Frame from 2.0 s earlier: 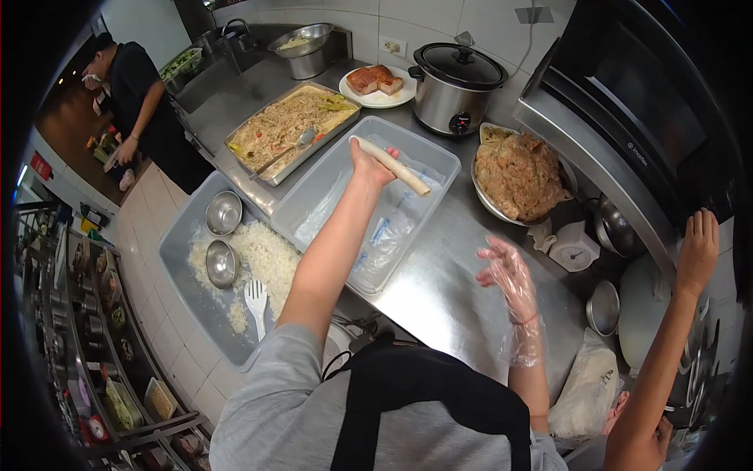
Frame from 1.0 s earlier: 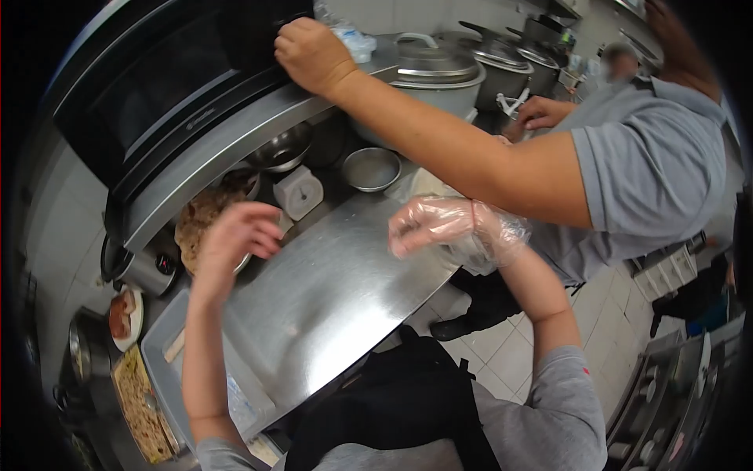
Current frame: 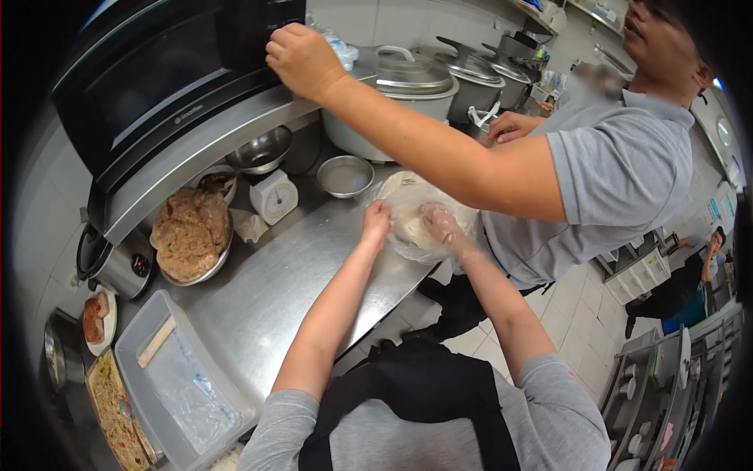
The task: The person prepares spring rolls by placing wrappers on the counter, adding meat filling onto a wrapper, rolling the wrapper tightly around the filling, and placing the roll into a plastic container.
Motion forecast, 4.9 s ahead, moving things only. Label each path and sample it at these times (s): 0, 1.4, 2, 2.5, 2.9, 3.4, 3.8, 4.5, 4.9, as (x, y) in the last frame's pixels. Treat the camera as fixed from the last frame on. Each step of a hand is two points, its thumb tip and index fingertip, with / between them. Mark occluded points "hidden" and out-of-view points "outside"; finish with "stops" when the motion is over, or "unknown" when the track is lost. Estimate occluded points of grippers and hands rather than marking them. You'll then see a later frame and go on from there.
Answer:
clear plastic bag: (419, 224) (423, 216) (433, 217) (430, 217) (438, 216) (439, 218) (440, 219) (452, 218) (449, 229)
stack of round wrappers: (419, 226) (421, 221) (431, 220) (432, 224) (436, 229) (437, 227) (436, 226) (447, 226) (446, 218)
left hand: (392, 205)/(393, 205) (373, 439)/(370, 431) (404, 387)/(402, 378) (422, 314)/(419, 302) (411, 236)/(396, 210) (398, 217)/(392, 191) (399, 214)/(395, 190) (432, 215)/(437, 204) (452, 231)/(447, 216)
right hand: (425, 216)/(427, 212) (424, 209)/(425, 206) (434, 203)/(436, 197) (407, 219)/(411, 215) (419, 225)/(419, 214) (430, 220)/(420, 212) (433, 198)/(433, 198) (444, 196)/(439, 189) (455, 207)/(451, 202)

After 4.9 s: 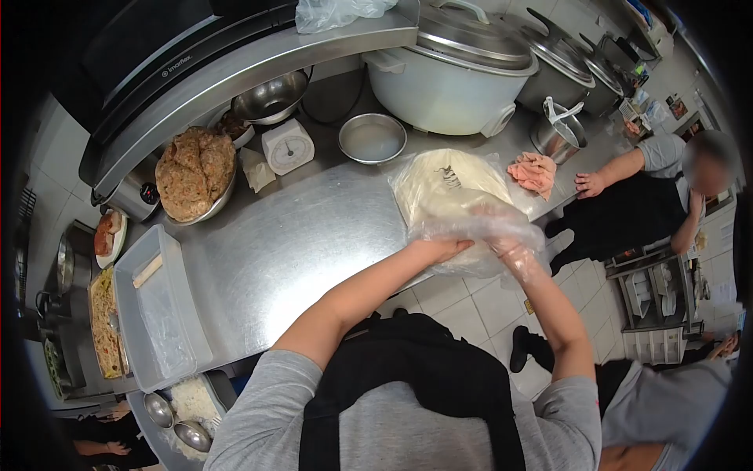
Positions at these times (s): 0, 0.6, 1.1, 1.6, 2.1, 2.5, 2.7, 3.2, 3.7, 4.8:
clear plastic bag: (473, 235) (474, 287) (455, 281) stops
stack of round wrappers: (471, 224) (576, 246) (458, 208) stops
thin round wrapper: hidden hidden hidden (445, 205) (488, 205) (576, 166) (417, 217) (277, 284) (285, 275) (282, 268)
thin round wrapper: hidden hidden hidden hidden hidden hidden hidden hidden (302, 240) (438, 210)
left hand: (473, 240)/(474, 220) (478, 320)/(493, 286) (418, 228)/(413, 216) (426, 206)/(411, 192) (426, 219)/(435, 205) (441, 219)/(443, 207) (368, 215)/(398, 207) (224, 312)/(249, 296) (258, 286)/(263, 282) (242, 276)/(242, 266)
right hand: (484, 217)/(481, 209) (629, 197)/(621, 174) (489, 211)/(496, 195) (428, 227)/(436, 205) (509, 185)/(506, 185) (570, 155)/(562, 147) (445, 254)/(434, 254) (313, 277)/(299, 270) (285, 256)/(289, 261) (415, 185)/(419, 165)

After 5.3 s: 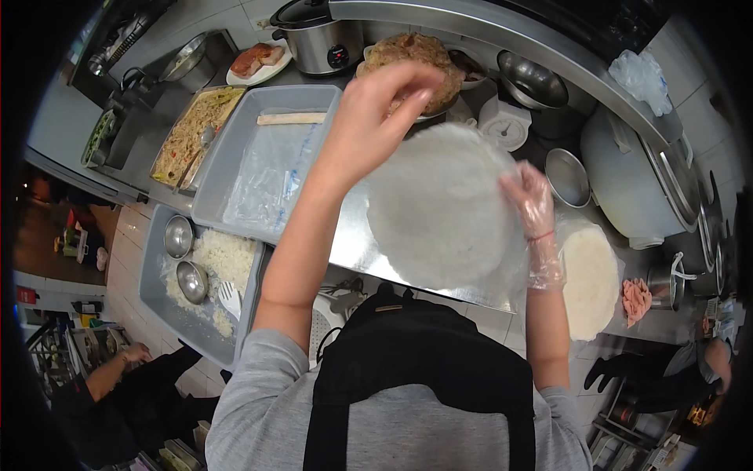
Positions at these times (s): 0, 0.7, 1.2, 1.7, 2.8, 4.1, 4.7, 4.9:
thin round wrapper: (445, 207) (457, 217) (465, 208) (455, 224) stops
left hand: (428, 104)/(437, 91) (447, 192)/(462, 165) (419, 162)/(420, 162) (389, 197)/(388, 189) (392, 204)/(390, 188) (360, 223)/(360, 218) stops
right hand: (499, 184)/(504, 188) (504, 217)/(502, 208) (553, 207)/(524, 207) (501, 233)/(504, 240) (526, 203)/(525, 204) (472, 25)/(464, 27) (573, 47)/(557, 43) (516, 60)/(530, 48)

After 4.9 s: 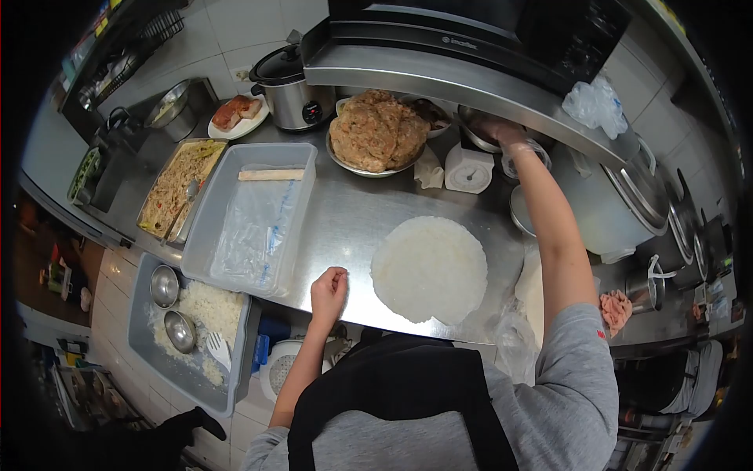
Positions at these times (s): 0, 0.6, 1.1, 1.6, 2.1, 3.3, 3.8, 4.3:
portion of meat filling: (488, 126) (483, 131) (484, 132) (491, 124) (441, 270) (423, 272) (420, 281) (419, 271)
left hand: (344, 276)/(344, 273) (344, 274)/(345, 273) (345, 275)/(346, 273) (345, 275)/(345, 273) (396, 294)/(396, 279) (407, 305)/(405, 286) (396, 300)/(392, 282) (393, 302)/(394, 284)
right hand: (476, 108)/(489, 93) (528, 93)/(522, 88) (503, 103)/(501, 98) (501, 100)/(498, 100) (444, 264)/(441, 250) (422, 290)/(413, 263) (414, 299)/(409, 266) (414, 282)/(415, 259)

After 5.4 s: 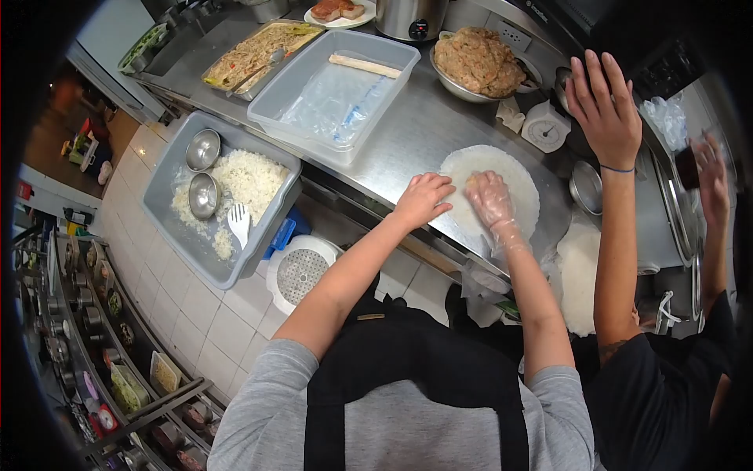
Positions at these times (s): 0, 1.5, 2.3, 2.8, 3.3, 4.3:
right hand: (471, 188)/(478, 173) (458, 181)/(468, 176) (471, 196)/(483, 179) (471, 189)/(477, 187) (454, 194)/(467, 171) (470, 264)/(463, 262)

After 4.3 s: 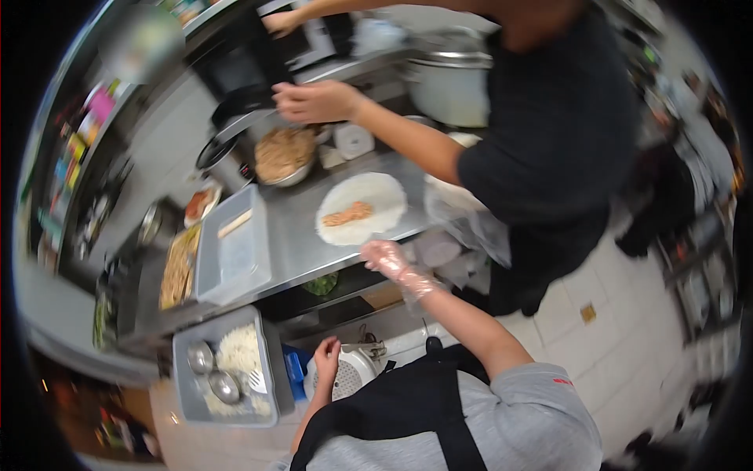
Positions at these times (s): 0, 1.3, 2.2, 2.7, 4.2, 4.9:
left hand: (337, 342)/(335, 338) (415, 403)/(409, 406) (409, 405)/(404, 408) (375, 425)/(371, 433) (386, 418)/(382, 424) (374, 424)/(372, 428)
right hand: (363, 250)/(362, 255) (568, 432)/(570, 429) (556, 420)/(563, 417) (534, 407)/(536, 405) (542, 419)/(541, 422) (534, 418)/(534, 413)

